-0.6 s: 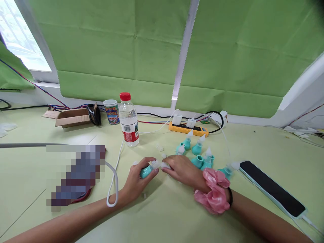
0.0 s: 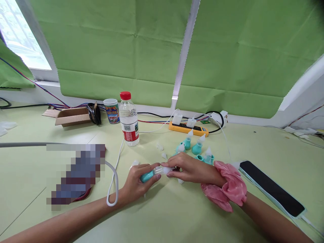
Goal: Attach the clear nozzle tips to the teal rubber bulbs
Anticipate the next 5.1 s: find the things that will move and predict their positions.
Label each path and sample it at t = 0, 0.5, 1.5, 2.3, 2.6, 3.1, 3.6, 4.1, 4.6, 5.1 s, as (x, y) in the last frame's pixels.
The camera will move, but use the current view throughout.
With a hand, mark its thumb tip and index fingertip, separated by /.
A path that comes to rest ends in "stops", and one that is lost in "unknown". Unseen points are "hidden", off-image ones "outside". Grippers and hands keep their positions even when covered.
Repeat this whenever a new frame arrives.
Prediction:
teal rubber bulb: (147, 177) (147, 180) (169, 136) (172, 141) stops
translucent white nozzle tip: (167, 170) (165, 170) (176, 125) (175, 132) stops
clear plastic nozzle base: (159, 147) (159, 147) (159, 147) hidden hidden hidden (159, 166) (159, 173) (154, 177) (153, 177)
clear plastic nozzle base: (135, 163) (135, 163) hidden (147, 163) stops
left hand: (159, 176)/(162, 166) (159, 177)/(161, 167) (154, 171)/(158, 154) (142, 172)/(156, 159) (147, 168)/(155, 159) (152, 197)/(148, 194) (151, 178)/(151, 179) (148, 175)/(148, 171) (148, 178)/(152, 176) (148, 175)/(154, 171)
right hand: (168, 174)/(164, 176) (166, 176)/(163, 174) (175, 122)/(176, 127) (159, 148)/(149, 140) (159, 155)/(155, 155) (158, 160)/(155, 157) (159, 169)/(157, 164) (158, 174)/(159, 168) (154, 181)/(151, 173) (155, 178)/(152, 174)

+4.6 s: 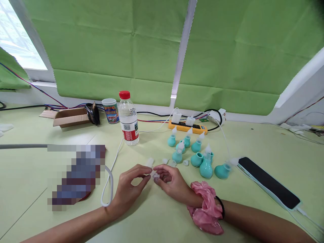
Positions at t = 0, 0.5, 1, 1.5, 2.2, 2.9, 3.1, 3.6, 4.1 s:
left hand: (149, 176)/(153, 174) (149, 174)/(155, 169) (150, 177)/(155, 167) (149, 179)/(155, 167) (149, 180)/(156, 169) (149, 179)/(155, 169) (149, 178)/(156, 170) (150, 181)/(153, 164) (155, 182)/(156, 173)
right hand: (155, 179)/(152, 171) (156, 176)/(153, 172) (157, 172)/(157, 173) (158, 171)/(159, 173) (158, 171)/(159, 173) (158, 172)/(158, 173) (158, 173)/(158, 173) (159, 179)/(157, 175) (158, 181)/(157, 178)

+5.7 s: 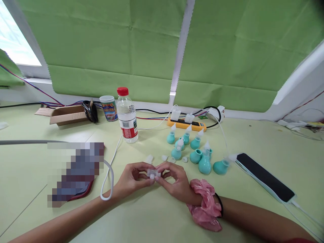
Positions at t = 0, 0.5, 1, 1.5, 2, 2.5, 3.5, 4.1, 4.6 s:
teal rubber bulb: (195, 156) (195, 156) (194, 156) (193, 157) (161, 176) (152, 178) (143, 178) (144, 183) (144, 183)
clear plastic nozzle base: (153, 174) (153, 174) (150, 177) (153, 170) (156, 180) (162, 173) (160, 172) (160, 178) (159, 177)
left hand: (154, 182)/(156, 170) (154, 180)/(154, 173) (152, 183)/(144, 179) (154, 175)/(154, 166) (155, 185)/(160, 176) (154, 185)/(157, 170) (153, 179)/(151, 171) (155, 185)/(154, 176) (156, 183)/(156, 172)
right hand: (157, 179)/(157, 175) (156, 179)/(157, 174) (176, 163)/(179, 165) (198, 156)/(198, 156) (157, 187)/(152, 174) (161, 179)/(160, 172) (162, 179)/(160, 171) (160, 184)/(155, 178) (160, 168)/(156, 167)

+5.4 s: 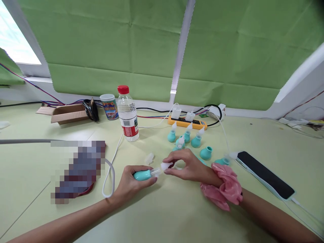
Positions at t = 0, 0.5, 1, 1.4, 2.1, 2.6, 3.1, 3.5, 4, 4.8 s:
teal rubber bulb: (142, 175) (144, 180) (151, 169) (157, 147) stops
clear plastic nozzle base: (155, 173) (156, 177) (157, 161) (157, 151) (156, 140) stops
clear plastic nozzle base: (149, 159) (149, 159) (152, 161) (154, 163) (159, 171) (156, 172) (157, 171) (155, 174) (156, 175) (158, 173)
translucent white nozzle tip: (165, 166) (164, 174) (163, 154) (161, 136) (156, 134) stops
left hand: (156, 178)/(153, 172) (158, 183)/(156, 177) (148, 177)/(153, 158) (148, 177)/(160, 167) (152, 174)/(155, 171) (153, 175)/(155, 166) (152, 175)/(154, 170) (153, 178)/(155, 171) (153, 178)/(156, 174) (153, 177)/(156, 171)
right hand: (165, 173)/(163, 166) (164, 181)/(161, 176) (161, 158)/(161, 156) (159, 139)/(161, 137) (170, 174)/(171, 177) (165, 172)/(162, 175) (170, 174)/(169, 176) (161, 175)/(157, 173) (161, 176)/(156, 173) (159, 180)/(157, 167)

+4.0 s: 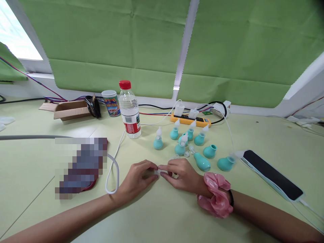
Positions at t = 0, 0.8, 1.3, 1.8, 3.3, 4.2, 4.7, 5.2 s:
teal rubber bulb: (210, 151) (210, 151) (210, 151) (210, 151) (155, 192) (150, 180) (153, 188) (157, 201)
clear plastic nozzle base: (158, 172) (161, 171) (158, 174) (158, 177) (161, 176) (163, 177) (167, 183) (169, 196)
left hand: (155, 175)/(158, 172) (155, 175)/(158, 168) (162, 179)/(164, 173) (162, 183)/(159, 179) (153, 176)/(160, 174) (161, 182)/(159, 174) (161, 189)/(161, 180) (164, 200)/(168, 191)
right hand: (163, 174)/(158, 171) (162, 177)/(159, 165) (163, 174)/(160, 173) (165, 185)/(160, 174) (161, 182)/(159, 173) (168, 174)/(163, 171) (165, 191)/(168, 190) (172, 210)/(168, 200)

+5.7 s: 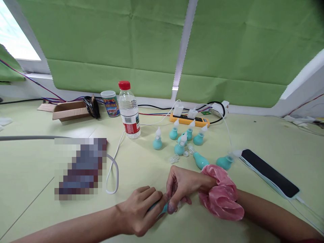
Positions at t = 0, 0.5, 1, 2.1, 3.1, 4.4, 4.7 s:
teal rubber bulb: (162, 208) (149, 183) (149, 179) (147, 176) (146, 179) stops
clear plastic nozzle base: (167, 187) (166, 179) (164, 177) (161, 171) (159, 173) stops
translucent white nozzle tip: hidden hidden hidden (181, 170) (170, 163) (166, 170) (165, 168)
left hand: (161, 210)/(167, 205) (163, 188)/(159, 177) (164, 184)/(160, 177) (161, 176)/(159, 169) (159, 179)/(158, 173) stops
right hand: (170, 215)/(168, 210) (173, 195)/(161, 182) (167, 183)/(162, 180) (181, 171)/(187, 171) (170, 167)/(168, 165) (172, 177)/(168, 167) (169, 172)/(168, 166)

